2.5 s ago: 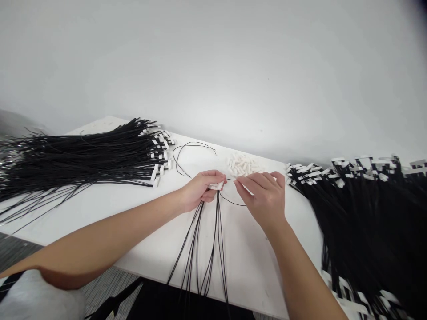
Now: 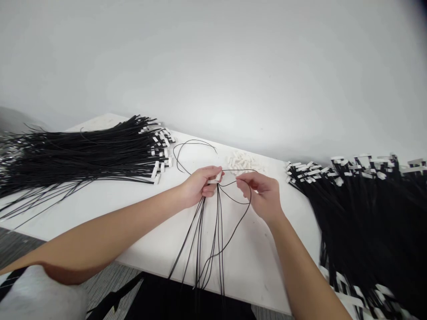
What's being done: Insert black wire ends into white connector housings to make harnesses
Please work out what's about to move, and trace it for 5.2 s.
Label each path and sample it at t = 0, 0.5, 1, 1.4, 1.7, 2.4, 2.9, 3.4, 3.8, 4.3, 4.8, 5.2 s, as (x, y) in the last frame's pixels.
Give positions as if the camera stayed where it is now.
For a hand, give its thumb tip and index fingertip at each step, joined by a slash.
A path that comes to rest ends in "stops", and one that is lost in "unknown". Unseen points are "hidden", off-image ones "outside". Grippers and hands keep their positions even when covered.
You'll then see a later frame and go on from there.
right hand: (241, 184)/(239, 182) (305, 158)/(296, 160) (314, 155)/(282, 157) (260, 167)/(253, 172) (241, 181)/(239, 186) (235, 187)/(232, 194) (245, 180)/(241, 188) (279, 160)/(275, 157) (277, 162)/(271, 160) (252, 180)/(246, 178) (245, 184)/(239, 179) (244, 183)/(239, 180)

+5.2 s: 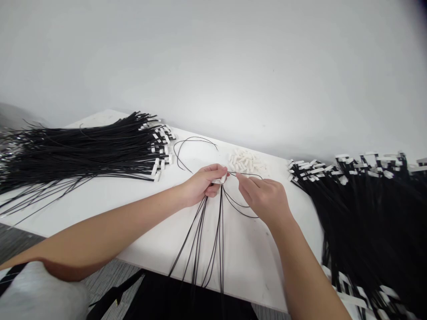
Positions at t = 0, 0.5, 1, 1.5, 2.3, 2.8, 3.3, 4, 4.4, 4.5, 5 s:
left hand: (228, 169)/(223, 176) (229, 170)/(223, 179) (230, 173)/(225, 182) (230, 175)/(222, 184) (230, 176)/(226, 183) (232, 178)/(225, 185) (231, 174)/(227, 186) (220, 162)/(217, 174) (216, 159)/(214, 169) stops
right hand: (246, 181)/(240, 178) (245, 180)/(241, 178) (244, 181)/(241, 179) (245, 180)/(241, 180) (240, 182)/(238, 182) (238, 183)/(236, 183) (238, 183)/(237, 183) (237, 186)/(233, 187) (233, 190)/(228, 197) (232, 191)/(225, 198) (232, 195)/(228, 196)

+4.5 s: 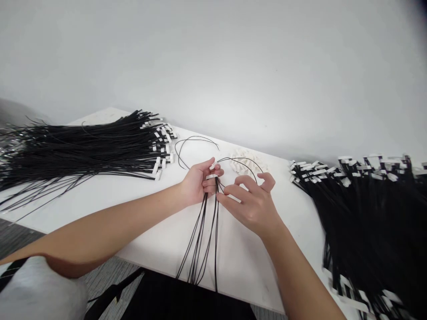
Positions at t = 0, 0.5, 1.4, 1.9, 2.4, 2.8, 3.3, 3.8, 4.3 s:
right hand: (233, 191)/(226, 198) (233, 195)/(229, 196) (232, 195)/(228, 199) (232, 196)/(224, 201) (231, 196)/(226, 200) (231, 196)/(224, 197) (231, 193)/(225, 194) (312, 158)/(298, 163) (258, 180)/(253, 177)

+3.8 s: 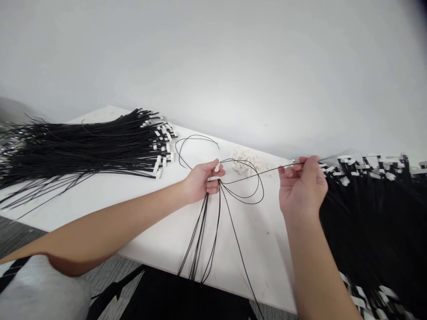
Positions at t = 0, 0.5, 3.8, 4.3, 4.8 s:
black wire harness with white connectors: (220, 190) (220, 191) (217, 220) (219, 222) (216, 199)
right hand: (313, 157)/(299, 162) (259, 178)/(254, 175) (201, 189)/(208, 194) (208, 195)/(210, 196) (221, 187)/(234, 197)

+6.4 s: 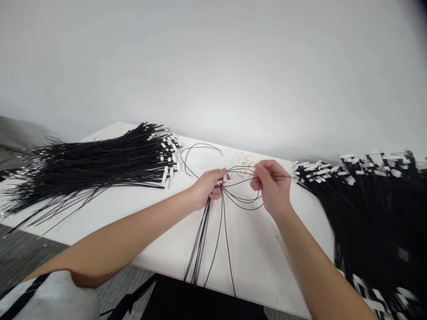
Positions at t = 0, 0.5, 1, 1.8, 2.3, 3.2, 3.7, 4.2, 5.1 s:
left hand: (229, 170)/(228, 179) (226, 168)/(228, 175) (228, 167)/(230, 175) (230, 166)/(232, 176) (230, 166)/(233, 176) (232, 169)/(236, 176) (234, 171)/(236, 182) (233, 170)/(234, 182) (218, 165)/(220, 169)
right hand: (258, 166)/(259, 170) (318, 151)/(296, 153) (247, 178)/(249, 184) (247, 174)/(250, 182) (248, 173)/(248, 182) (249, 174)/(253, 184) (241, 173)/(240, 181) (240, 173)/(237, 180) (245, 190)/(241, 192)

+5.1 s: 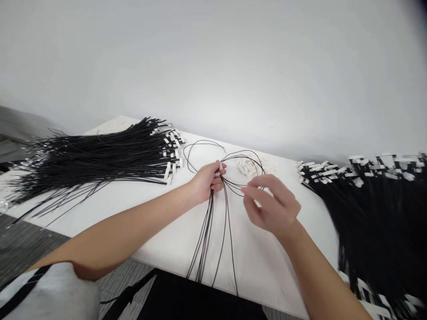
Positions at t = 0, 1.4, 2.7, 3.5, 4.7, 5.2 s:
black wire harness with white connectors: (223, 186) (225, 187) (227, 188) (227, 188) (231, 195) (231, 196)
left hand: (221, 162)/(224, 166) (227, 164)/(228, 169) (231, 164)/(231, 173) (232, 162)/(232, 175) (237, 171)/(234, 183) (238, 172)/(233, 179)
right hand: (250, 188)/(246, 190) (286, 157)/(285, 160) (254, 171)/(253, 174) (256, 176)/(252, 173) (257, 179)/(248, 181) (255, 179)/(248, 178)

